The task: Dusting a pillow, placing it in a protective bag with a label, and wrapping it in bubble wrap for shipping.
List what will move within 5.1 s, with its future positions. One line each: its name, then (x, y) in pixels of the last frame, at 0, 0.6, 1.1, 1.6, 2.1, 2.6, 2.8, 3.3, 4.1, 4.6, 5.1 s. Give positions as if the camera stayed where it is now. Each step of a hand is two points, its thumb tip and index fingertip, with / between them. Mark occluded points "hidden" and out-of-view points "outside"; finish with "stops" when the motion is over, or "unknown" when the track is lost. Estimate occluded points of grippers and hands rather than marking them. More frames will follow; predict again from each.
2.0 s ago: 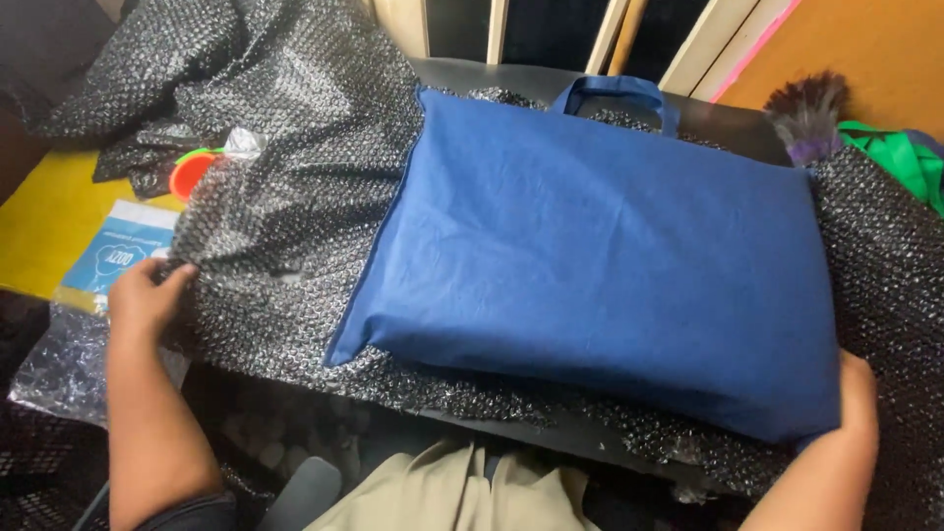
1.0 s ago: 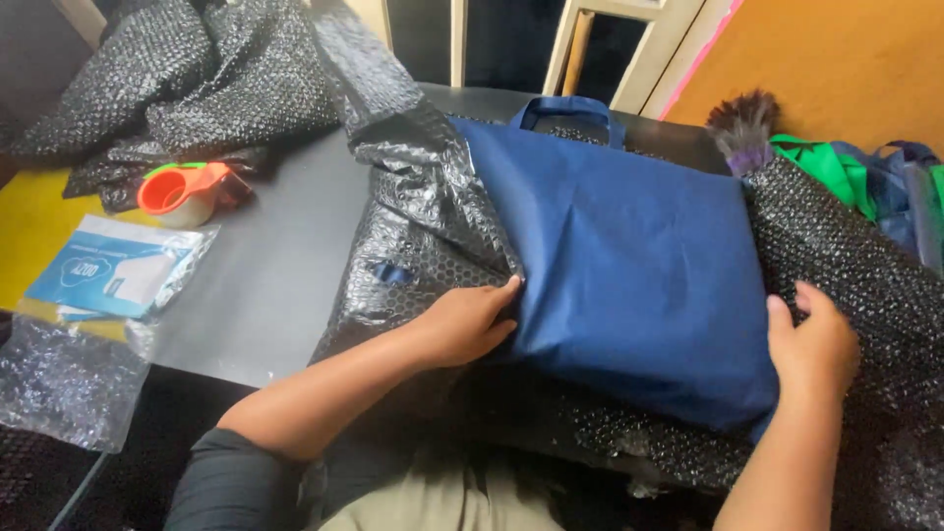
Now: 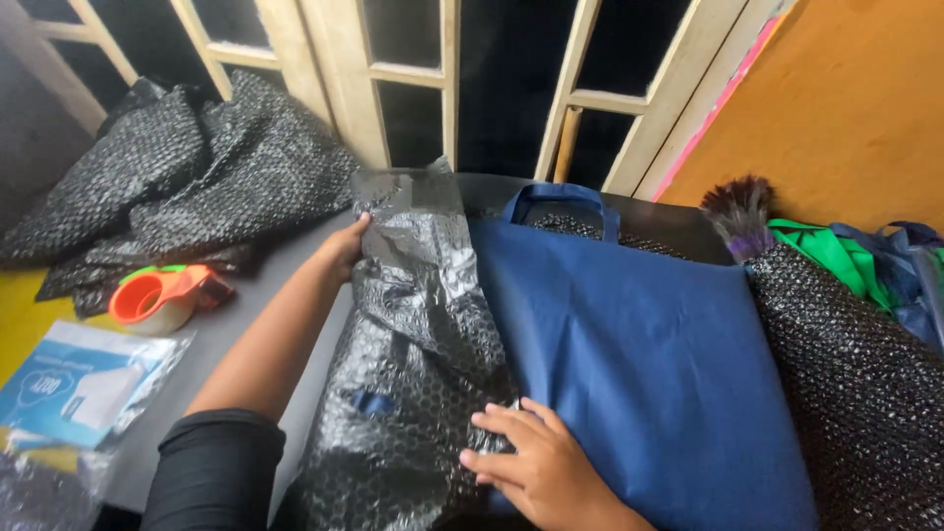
black bubble wrap sheet: (425, 361) (445, 345) (464, 354) (478, 373) (458, 413) (451, 397) (456, 385) outside (608, 423) (614, 474) (612, 449)
left hand: (369, 211)/(386, 236) (444, 185)/(428, 168) (525, 228)/(537, 213) (478, 420)/(480, 323) (441, 495)/(452, 401) (423, 524)/(444, 417) (422, 505)/(444, 423) (425, 482)/(444, 429) (442, 496)/(452, 427) (474, 495)/(472, 399) (559, 483)/(573, 378)
right hand: (481, 477)/(464, 459) (498, 481)/(473, 452) (480, 497)/(481, 452) (488, 487)/(495, 469) outside outside/(544, 523) outside outside (523, 472)/(500, 453) outside (769, 359)/(752, 327)

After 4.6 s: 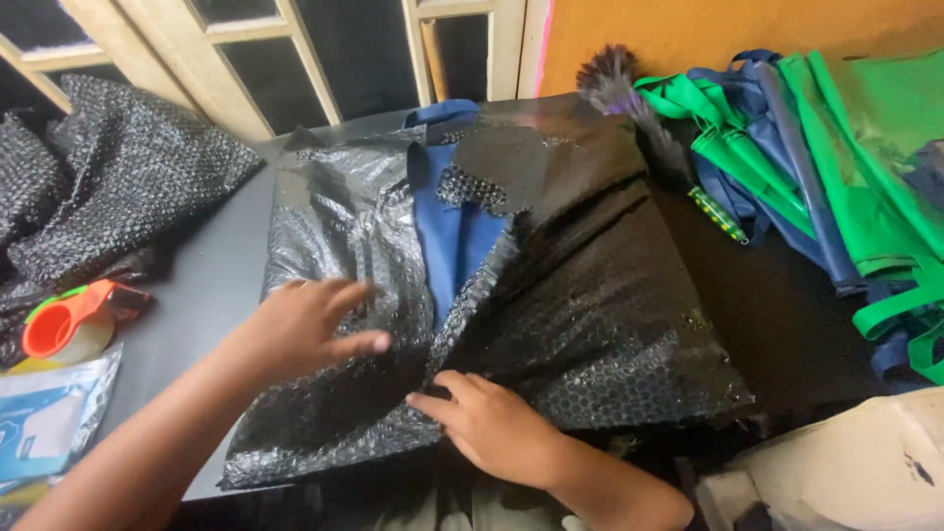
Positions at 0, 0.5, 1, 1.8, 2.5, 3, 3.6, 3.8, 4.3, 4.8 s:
black bubble wrap sheet: (509, 302) (505, 287) (484, 263) (460, 248) (469, 294) (473, 280) (457, 256) (464, 250) (467, 251) (463, 243)
left hand: (388, 347)/(383, 289) (469, 327)/(461, 242) (461, 323)/(467, 261) (428, 296)/(437, 300) (383, 323)/(359, 236) (414, 305)/(404, 243) (413, 289)/(423, 253) (400, 294)/(406, 258) (357, 208)/(351, 163) (412, 271)/(403, 206)
right hand: (454, 425)/(411, 397) (593, 164)/(580, 146) (591, 131)/(596, 134) (463, 130)/(466, 122) (465, 157)/(460, 161) (506, 242)/(478, 172) (471, 83)/(470, 89) (404, 216)/(403, 209) (412, 230)/(405, 225) (491, 107)/(484, 91)

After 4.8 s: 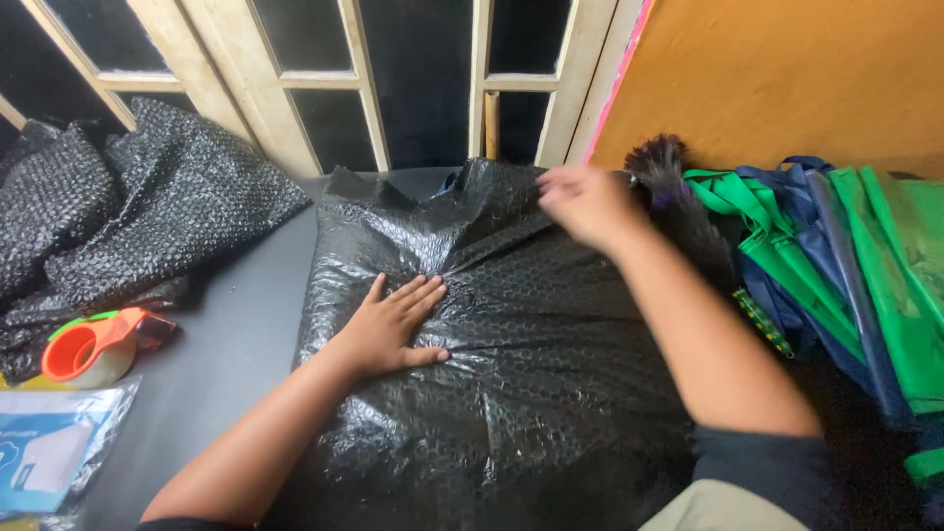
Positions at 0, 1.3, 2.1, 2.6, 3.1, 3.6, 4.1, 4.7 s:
black bubble wrap sheet: (501, 332) (518, 323) (514, 363) (512, 362) (520, 370) (516, 366) (507, 334) (496, 330)
left hand: (449, 359)/(447, 287) (450, 363)/(449, 293) (455, 380)/(449, 302) (455, 391)/(449, 303) (449, 378)/(448, 302) (453, 376)/(447, 304) (448, 373)/(444, 304) (440, 366)/(438, 297)
right hand: (547, 198)/(541, 181) (690, 348)/(678, 305) (757, 518)/(740, 502) outside/(681, 495) outside (534, 332)/(523, 305) (460, 201)/(469, 190) (411, 145)/(403, 119)

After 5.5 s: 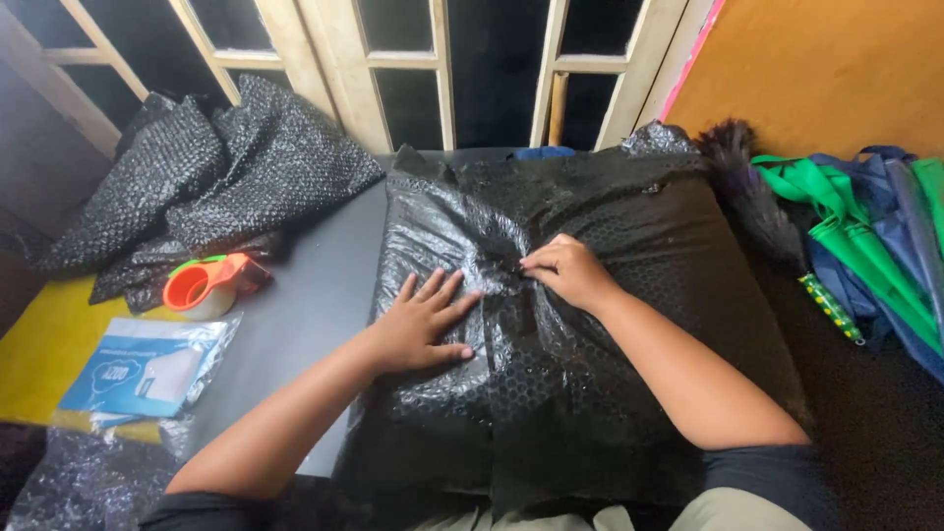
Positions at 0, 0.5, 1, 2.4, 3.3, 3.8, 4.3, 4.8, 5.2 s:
black bubble wrap sheet: (568, 317) (579, 307) (567, 309) (565, 301) (556, 290) (552, 293) (560, 312) stops
orange tape dispenser with clear tape: (211, 285) (211, 285) (211, 285) (211, 285) (219, 272) (199, 262) (466, 213) (470, 241) (504, 250)
left hand: (477, 355)/(481, 292) (494, 339)/(509, 299) (495, 326)/(511, 307) (467, 324)/(482, 278) (243, 302)/(177, 253) (224, 281)/(170, 271) (458, 212)/(476, 203) (488, 254)/(464, 248) (526, 286)/(477, 244)
right hand: (528, 272)/(525, 267) (489, 220)/(487, 216) (498, 262)/(494, 257) (504, 274)/(491, 245) (493, 292)/(478, 265) (489, 288)/(473, 260) (478, 295)/(481, 256) (537, 264)/(502, 203) (519, 239)/(541, 186)

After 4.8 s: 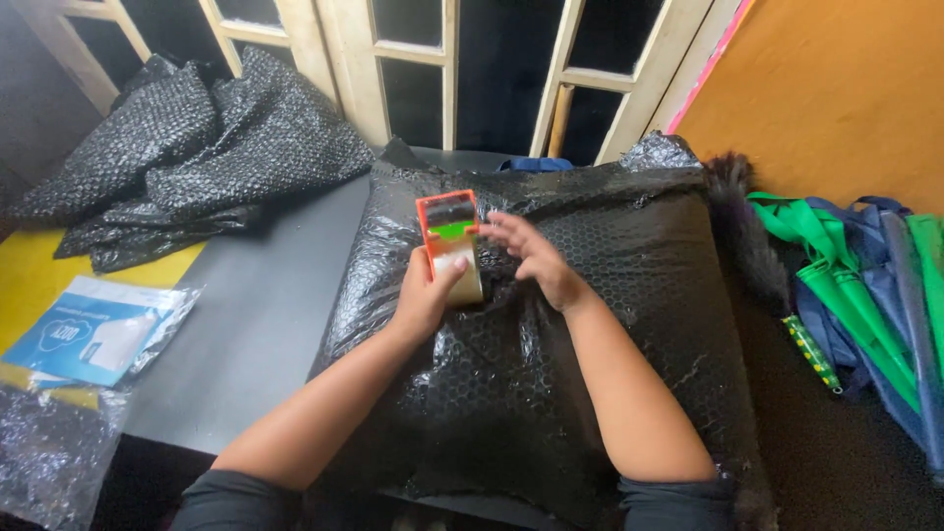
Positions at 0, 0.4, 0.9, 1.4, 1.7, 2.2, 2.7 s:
orange tape dispenser with clear tape: (453, 246) (484, 258) (491, 252) (495, 248) (490, 236) (503, 254) (502, 242)
left hand: (468, 260)/(446, 252) (502, 296)/(458, 249) (505, 307)/(474, 264) (505, 299)/(484, 296) (495, 276)/(479, 286) (511, 310)/(484, 295) (489, 292)/(475, 298)
right hand: (516, 275)/(489, 210) (500, 247)/(528, 196) (521, 236)/(526, 225) (529, 225)/(532, 233) (506, 237)/(525, 235) (534, 252)/(543, 261) (528, 298)/(532, 309)

